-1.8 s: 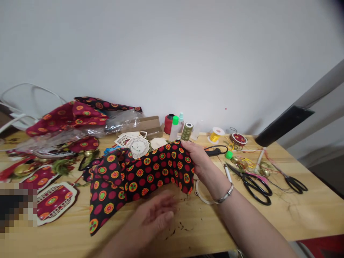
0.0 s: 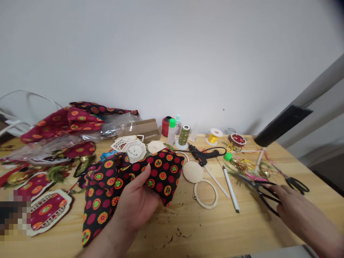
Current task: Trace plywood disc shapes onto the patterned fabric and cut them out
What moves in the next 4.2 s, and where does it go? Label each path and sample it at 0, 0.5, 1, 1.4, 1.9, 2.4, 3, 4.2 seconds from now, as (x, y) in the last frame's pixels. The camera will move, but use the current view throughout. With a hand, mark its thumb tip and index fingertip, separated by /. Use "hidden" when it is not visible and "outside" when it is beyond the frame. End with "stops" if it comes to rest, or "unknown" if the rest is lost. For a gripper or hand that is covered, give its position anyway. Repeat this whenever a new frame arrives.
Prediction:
black fabric with red and orange circles: (129, 179) (128, 177) (127, 173) (126, 159) (121, 156) (116, 157) (120, 160) (128, 164)
large black scissors: (259, 189) (225, 181) (198, 163) (204, 140) (201, 136) (204, 138) (222, 163) (209, 161)
left hand: (150, 165)/(158, 156) (154, 160)/(161, 148) (151, 156)/(159, 144) (145, 144)/(154, 130) (133, 144)/(144, 129) (130, 144)/(142, 129) (136, 146)/(147, 131) (129, 155)/(143, 138)
right hand: (280, 201)/(265, 191) (205, 189)/(211, 185) (179, 174)/(189, 170) (182, 153)/(193, 150) (176, 149)/(187, 144) (176, 149)/(186, 144) (183, 153)/(190, 158) (180, 166)/(189, 164)

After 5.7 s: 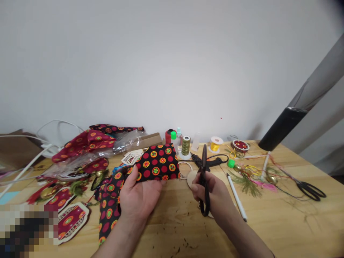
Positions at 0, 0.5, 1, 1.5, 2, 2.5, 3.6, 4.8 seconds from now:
large black scissors: (204, 178) (206, 185) (188, 224) (192, 213) (191, 211) (191, 176) (195, 169) (151, 219)
left hand: (136, 164)/(147, 151) (134, 165)/(145, 152) (128, 165)/(140, 151) (128, 164)/(138, 151) (135, 159)/(145, 146) (138, 159)/(147, 147) (138, 161)/(149, 148) (141, 158)/(150, 148)
right hand: (189, 184)/(198, 185) (199, 185)/(193, 187) (190, 244)/(191, 223) (192, 225)/(197, 220) (180, 215)/(187, 224) (173, 176)/(179, 178) (179, 173)/(182, 169) (163, 218)/(164, 216)

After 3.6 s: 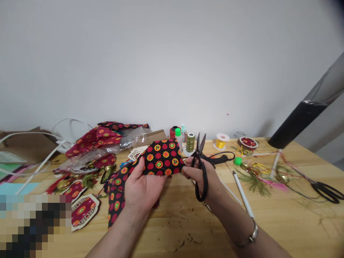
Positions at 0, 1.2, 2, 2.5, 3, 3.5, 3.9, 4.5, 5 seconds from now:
black fabric with red and orange circles: (145, 163) (143, 161) (144, 181) (143, 176) (142, 188) (142, 188) (142, 186) (137, 191) (135, 195)
large black scissors: (199, 165) (156, 212) (155, 219) (163, 217) (245, 198) (250, 196) stops
left hand: (143, 157)/(153, 144) (145, 154)/(154, 144) (157, 189)/(159, 191) (156, 176)/(153, 177) (142, 208)/(134, 210) (141, 219)/(146, 203) (150, 205)/(155, 196) (178, 211)/(181, 188) (158, 232)/(166, 223)
right hand: (183, 169)/(186, 165) (168, 212)/(169, 210) (195, 191)/(193, 180) (177, 231)/(173, 216) (258, 213)/(251, 200) (212, 217)/(195, 212) (196, 221)/(185, 220) (199, 187)/(198, 168) (198, 185)/(197, 166)

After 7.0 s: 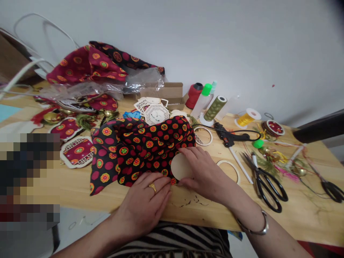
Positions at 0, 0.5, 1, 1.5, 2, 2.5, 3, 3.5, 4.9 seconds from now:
large black scissors: (262, 179) (262, 179) (262, 179) (265, 176) (265, 174) (281, 167) (281, 173) stops
white marker pen: (257, 172) (257, 172) (257, 172) (257, 172) (257, 172) (265, 174) (316, 190) (251, 166) (214, 146)
left hand: (167, 191)/(173, 187) (166, 190)/(173, 184) (176, 171)/(189, 166) (175, 171)/(187, 167) (172, 169)/(186, 167) (174, 169)/(184, 167) (172, 171)/(184, 168) (176, 170)/(187, 165) (177, 172)/(187, 167)
right hand: (182, 179)/(179, 151) (218, 159)/(214, 147) (283, 175)/(276, 174) (271, 174)/(263, 173) (266, 180)/(269, 172) (261, 172)/(264, 169) (295, 181)/(279, 172) (229, 160)/(218, 155) (198, 147)/(200, 152)

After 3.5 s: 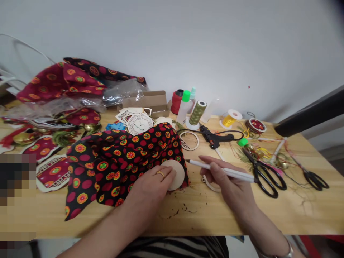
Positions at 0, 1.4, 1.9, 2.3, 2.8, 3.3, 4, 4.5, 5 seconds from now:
white marker pen: (221, 171) (192, 153) (191, 151) (195, 154) (206, 168) (208, 196) (210, 183) (205, 177) (211, 169)
left hand: (162, 179)/(174, 174) (163, 182)/(174, 175) (164, 184)/(175, 178) (164, 184)/(174, 177) (163, 183)/(174, 176) (163, 184)/(174, 177) (165, 186)/(177, 179) (173, 187)/(178, 178) (174, 185)/(177, 181)
right hand: (209, 165)/(200, 161) (181, 154)/(184, 158) (181, 154)/(183, 157) (186, 156)/(187, 160) (194, 166)/(196, 171) (196, 187)/(194, 193) (196, 183)/(198, 189) (194, 181)/(197, 185) (199, 175)/(200, 178)

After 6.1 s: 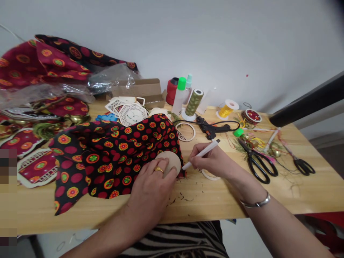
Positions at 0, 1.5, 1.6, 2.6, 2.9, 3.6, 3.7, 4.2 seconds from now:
white marker pen: (202, 154) (210, 174) (209, 184) (209, 185) (211, 164) (210, 182) (209, 187) (210, 185)
left hand: (169, 176)/(173, 172) (161, 177)/(177, 167) stops
right hand: (193, 161)/(193, 163) (194, 168)/(193, 175) (194, 176)/(192, 182) (193, 178)/(191, 185) (196, 163)/(196, 170) (194, 174)/(192, 181) stops

